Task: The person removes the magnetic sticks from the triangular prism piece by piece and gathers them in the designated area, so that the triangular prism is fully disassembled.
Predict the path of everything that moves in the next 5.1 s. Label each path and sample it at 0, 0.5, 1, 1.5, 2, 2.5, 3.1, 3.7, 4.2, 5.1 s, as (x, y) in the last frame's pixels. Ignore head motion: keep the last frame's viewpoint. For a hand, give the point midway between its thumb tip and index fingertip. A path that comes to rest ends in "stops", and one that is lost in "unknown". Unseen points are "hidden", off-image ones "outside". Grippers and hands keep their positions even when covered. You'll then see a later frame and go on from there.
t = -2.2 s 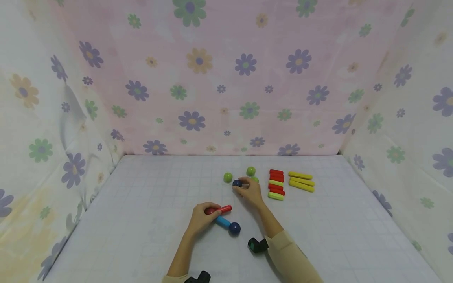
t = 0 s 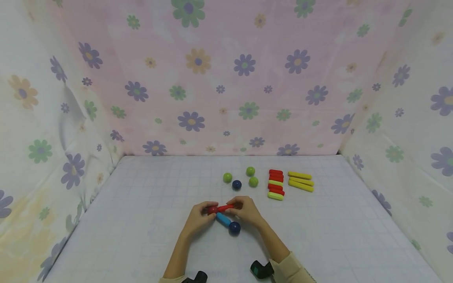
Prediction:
short red magnetic stick: (225, 208) (236, 204) (258, 200) (271, 201) (275, 200) stops
dark blue magnetic ball: (234, 228) (236, 228) (236, 227) (236, 227) (236, 227) (236, 226) (241, 223) (242, 214) stops
right hand: (231, 208) (240, 205) (264, 202) (277, 202) (283, 201) (282, 199) (245, 213) (241, 216) stops

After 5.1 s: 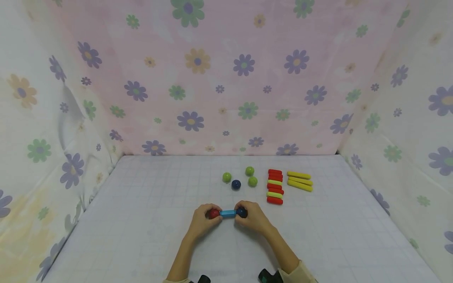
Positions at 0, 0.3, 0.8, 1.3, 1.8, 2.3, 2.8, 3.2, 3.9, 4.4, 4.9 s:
light blue magnetic stick: (228, 214) (228, 214) (228, 214) (228, 214) (228, 214) (228, 214) (231, 212) (232, 212) (265, 206) (273, 205) (273, 205)
dark blue magnetic ball: (241, 212) (243, 210) (242, 198) stops
right hand: (240, 215) (242, 211) (243, 197) (247, 193) (243, 201) (232, 215) (233, 214) (236, 212) (271, 207) (278, 206) (281, 205)

